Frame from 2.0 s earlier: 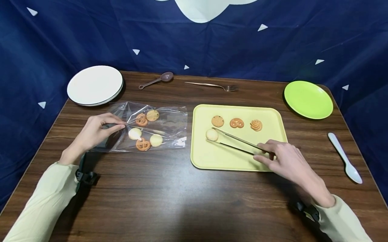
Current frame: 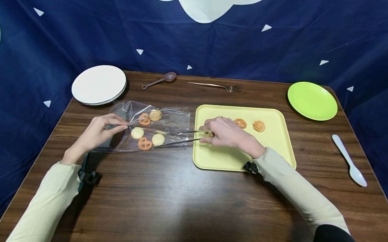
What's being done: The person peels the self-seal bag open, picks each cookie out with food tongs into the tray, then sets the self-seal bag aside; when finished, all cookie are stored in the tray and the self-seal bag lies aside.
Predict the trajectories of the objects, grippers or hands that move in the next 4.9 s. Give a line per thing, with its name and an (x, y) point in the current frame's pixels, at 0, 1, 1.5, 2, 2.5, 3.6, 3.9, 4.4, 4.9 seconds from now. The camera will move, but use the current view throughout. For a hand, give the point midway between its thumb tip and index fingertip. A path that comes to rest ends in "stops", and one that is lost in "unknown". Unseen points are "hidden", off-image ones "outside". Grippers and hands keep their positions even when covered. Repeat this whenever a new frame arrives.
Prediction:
metal food tongs: (184, 136) (252, 137) (267, 148) (251, 139) (201, 128) (181, 123) (191, 127) (231, 137) (283, 158)
plain pale round cookie: (158, 139) (219, 127) (234, 137) stops
chocolate chip cookie: (155, 115) (155, 115) (155, 115) (155, 115) (155, 115) (155, 117) (162, 121) (200, 125) (250, 137)
right hand: (195, 138) (261, 143) (276, 156) (259, 146) (211, 133) (190, 129) (198, 131) (242, 145) (292, 168)

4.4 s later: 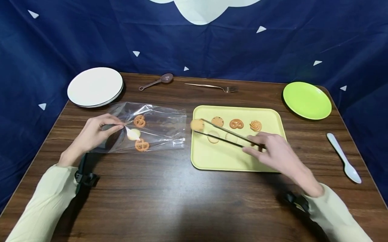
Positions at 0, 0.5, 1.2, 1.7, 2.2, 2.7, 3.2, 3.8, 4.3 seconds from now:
metal food tongs: (229, 137) (280, 157) (257, 143) (200, 132) (171, 126) (164, 125) (173, 126) (221, 138) (245, 158)
chocolate chip cookie: (198, 125) (247, 137) stops
pretzel-shaped cookie: (139, 121) (139, 121) (139, 121) (139, 121) (139, 121) (139, 120) (147, 121) (191, 130) (215, 152)
right hand: (240, 144) (289, 167) (266, 154) (209, 137) (178, 130) (170, 133) (181, 135) (231, 146) (257, 164)

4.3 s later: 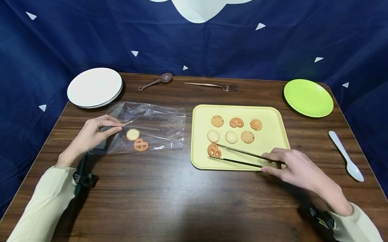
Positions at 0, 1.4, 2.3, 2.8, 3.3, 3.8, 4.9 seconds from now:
metal food tongs: (245, 158) (175, 134) (172, 138) (198, 132) (256, 151) (269, 162) (190, 130)
pretzel-shaped cookie: (141, 145) (141, 145) (145, 142) (169, 130) (223, 142) (234, 152) (234, 154)
right hand: (257, 164) (187, 134) (183, 140) (210, 136) (269, 158) (282, 171) (202, 133)

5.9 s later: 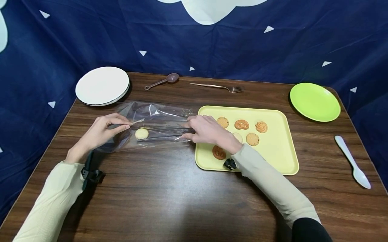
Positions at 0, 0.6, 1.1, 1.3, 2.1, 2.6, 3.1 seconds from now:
metal food tongs: (169, 132) (207, 131) (258, 146) (279, 153) (298, 170) (326, 151) (323, 150)
plain pale round cookie: (141, 134) (177, 127) (225, 136) (244, 140) (255, 153) stops
right hand: (176, 133) (216, 135) (269, 153) (291, 164) (312, 180) (334, 169) (329, 171)

